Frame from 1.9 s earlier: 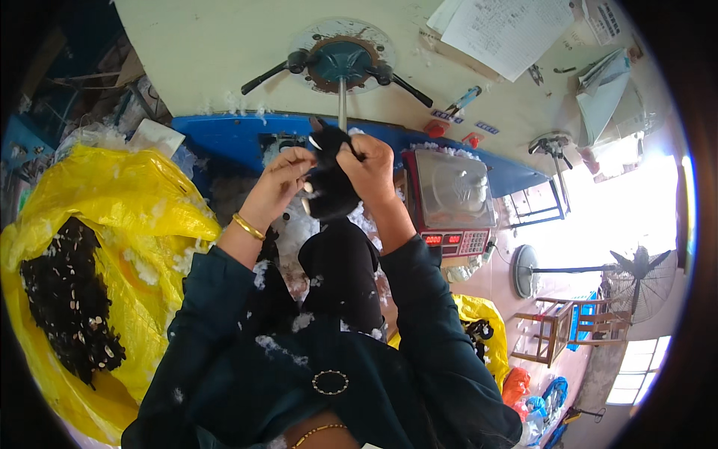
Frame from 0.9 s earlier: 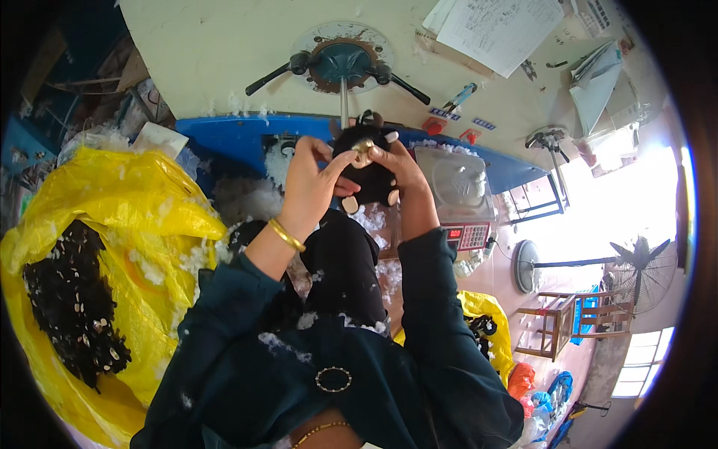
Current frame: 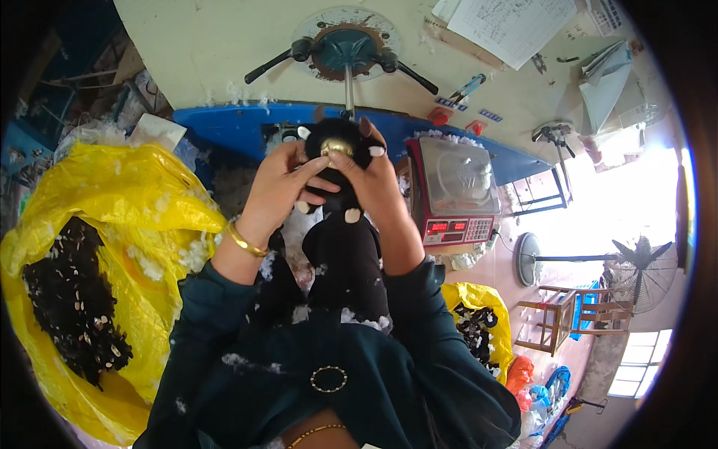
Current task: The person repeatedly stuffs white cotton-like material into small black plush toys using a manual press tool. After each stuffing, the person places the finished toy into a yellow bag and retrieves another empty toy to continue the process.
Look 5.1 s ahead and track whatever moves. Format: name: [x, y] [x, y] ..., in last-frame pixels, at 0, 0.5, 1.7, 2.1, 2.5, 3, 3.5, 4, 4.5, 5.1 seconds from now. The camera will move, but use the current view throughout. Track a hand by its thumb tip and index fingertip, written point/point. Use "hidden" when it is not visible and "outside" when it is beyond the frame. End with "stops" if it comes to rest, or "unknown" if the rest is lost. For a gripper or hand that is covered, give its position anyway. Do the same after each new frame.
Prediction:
black plush toy: [335, 163] [388, 190] [327, 258] hidden hidden hidden hidden hidden hidden hidden
black plush toy: hidden hidden hidden hidden [105, 286] [136, 282] [270, 265] [298, 233] [313, 236] [347, 116]
left hand: [322, 153]/[317, 156] [305, 201]/[302, 183] [301, 232]/[305, 212] [167, 244]/[150, 239] [116, 289]/[94, 280] [149, 293]/[136, 275] [263, 254]/[248, 241] [288, 211]/[297, 189] [303, 201]/[320, 189] [347, 149]/[341, 147]
right hand: [331, 154]/[360, 124] [386, 184]/[392, 161] [338, 262]/[315, 221] [467, 268]/[465, 261] [479, 285]/[475, 283] [361, 228]/[352, 207] [264, 271]/[264, 240] [300, 230]/[302, 223] [309, 257]/[322, 250] [340, 80]/[358, 88]

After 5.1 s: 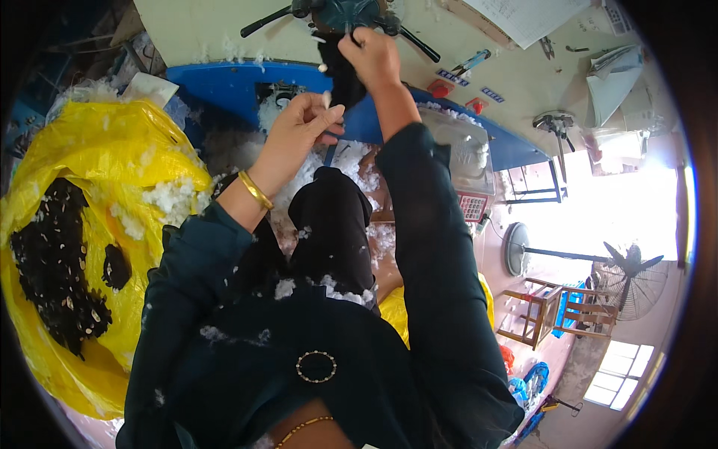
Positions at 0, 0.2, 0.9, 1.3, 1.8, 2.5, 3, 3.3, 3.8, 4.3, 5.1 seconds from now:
black plush toy: [342, 74] [342, 77] [326, 100] [326, 79] [335, 116] [330, 118] [327, 125] [349, 136] [367, 118] [346, 114] [353, 162]
left hand: [339, 105]/[334, 105] [347, 123]/[327, 100] [348, 135]/[341, 126] [341, 81]/[330, 89] [332, 130]/[334, 114] [341, 133]/[335, 106] [289, 89]/[310, 99] [325, 115]/[330, 107] [347, 97]/[346, 77] [333, 109]/[329, 99] [288, 153]/[292, 143]
right hand: [339, 39]/[357, 49] [340, 42]/[357, 50] [338, 53]/[351, 63] [336, 45]/[347, 55] [343, 79]/[359, 95] [343, 73]/[354, 85] [342, 87]/[360, 102] [355, 97]/[362, 103] [362, 90]/[358, 67] [341, 125]/[354, 75] [350, 165]/[376, 109]

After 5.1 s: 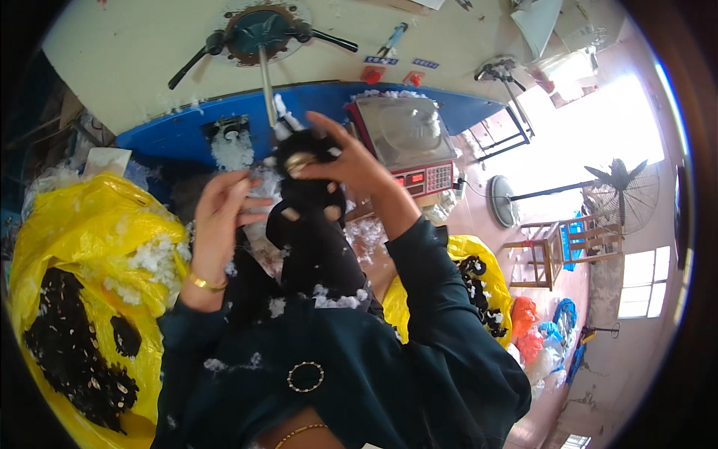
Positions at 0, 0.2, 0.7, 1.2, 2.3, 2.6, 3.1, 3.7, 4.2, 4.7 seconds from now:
black plush toy: [307, 172] [407, 146] [414, 142] [364, 163] hidden hidden hidden hidden hidden hidden
black plush toy: [126, 336] [126, 336] [123, 329] [115, 345] [250, 227] [274, 199] [262, 97] [253, 113] [250, 131] [261, 134]
left hand: [240, 182]/[243, 173] [130, 240]/[127, 229] [126, 322]/[115, 321] [114, 352]/[102, 345] [242, 194]/[245, 173] [245, 152]/[272, 154] [272, 128]/[270, 135] [240, 119]/[254, 125] [276, 145]/[270, 142] [240, 132]/[263, 123]
right hand: [303, 176]/[313, 116] [406, 131]/[407, 133] [455, 141]/[457, 148] [356, 167]/[366, 141] [255, 223]/[261, 216] [276, 184]/[298, 180] [263, 67]/[276, 70] [265, 81]/[275, 89] [266, 103]/[280, 110] [270, 99]/[290, 106]

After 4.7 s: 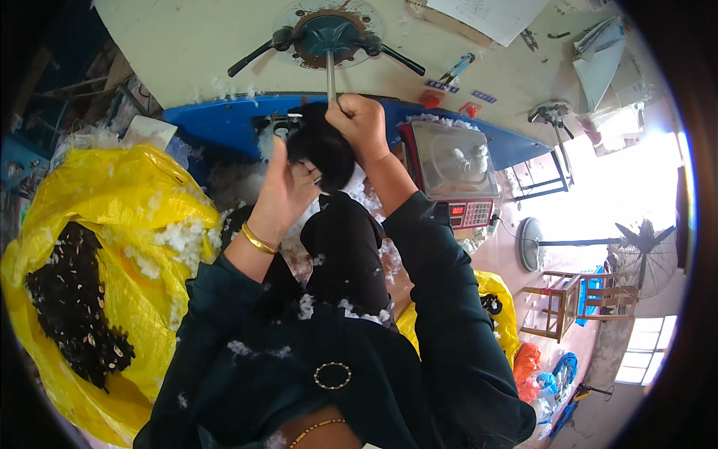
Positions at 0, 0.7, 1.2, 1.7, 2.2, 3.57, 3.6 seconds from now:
black plush toy: [320, 147] [325, 117] [319, 134] [346, 160] [356, 152] [355, 175] [377, 169]
left hand: [295, 137]/[319, 132] [320, 140]/[319, 129] [321, 159]/[317, 138] [326, 157]/[319, 138] [336, 139]/[322, 136] [298, 176]/[304, 172] [292, 181]/[300, 178]
right hand: [328, 108]/[347, 119] [327, 88]/[341, 96] [327, 101]/[342, 113] [343, 125]/[360, 131] [362, 99]/[331, 104] [352, 177]/[377, 131] [368, 172]/[390, 134]

